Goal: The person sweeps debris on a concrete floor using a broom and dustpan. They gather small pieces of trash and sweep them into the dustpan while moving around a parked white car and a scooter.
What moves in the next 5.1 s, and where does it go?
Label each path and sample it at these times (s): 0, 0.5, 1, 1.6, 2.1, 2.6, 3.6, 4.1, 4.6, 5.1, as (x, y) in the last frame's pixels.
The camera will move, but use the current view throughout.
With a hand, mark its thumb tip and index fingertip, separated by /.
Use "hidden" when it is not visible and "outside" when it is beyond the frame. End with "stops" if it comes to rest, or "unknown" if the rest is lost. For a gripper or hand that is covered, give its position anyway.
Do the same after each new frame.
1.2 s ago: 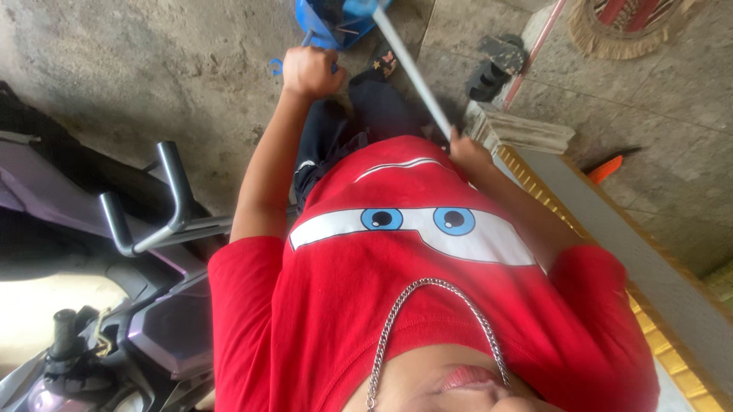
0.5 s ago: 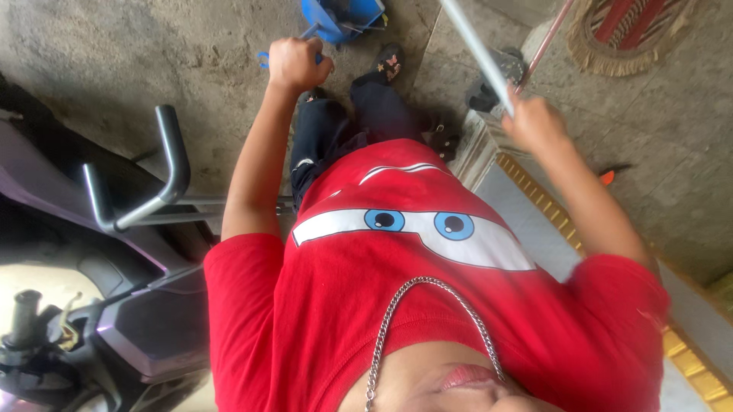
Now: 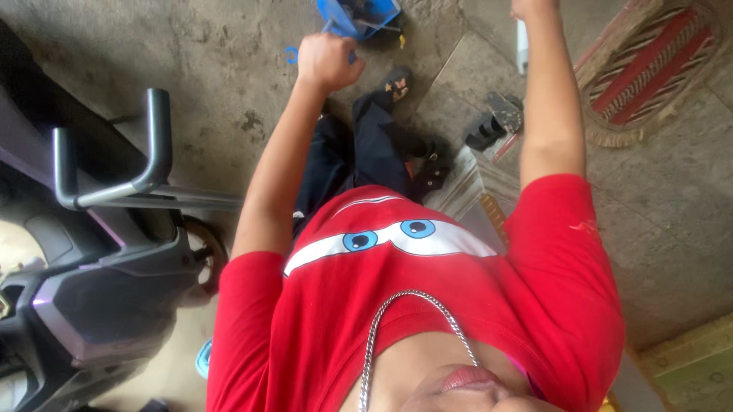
blue long-handled dustpan: (356, 14) (366, 39) (366, 34) (326, 1) outside (333, 22) (327, 39) (406, 109) (494, 170) (503, 181)
broom with white handle and blue head: (459, 85) (437, 75) (474, 83) (441, 81) (466, 74) (442, 110) (443, 162) (463, 226) (467, 252) (515, 255)
left hand: (359, 59)/(346, 57) (355, 43)/(344, 37) (353, 32)/(340, 28) (355, 31)/(345, 22) (351, 28)/(341, 23) (324, 29)/(316, 24) (315, 92)/(303, 89) (358, 126)/(349, 123) (458, 194)/(456, 175) (479, 210)/(491, 196)

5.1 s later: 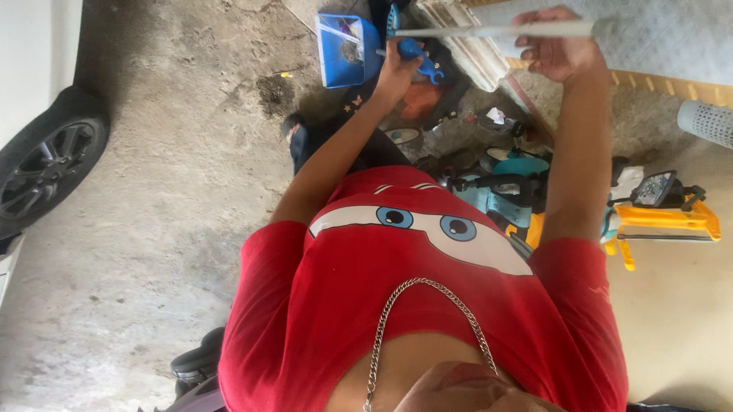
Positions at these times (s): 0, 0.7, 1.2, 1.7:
left hand: (419, 59)/(407, 39) (357, 88)/(355, 79) (289, 162)/(284, 163) (293, 167)/(302, 182)

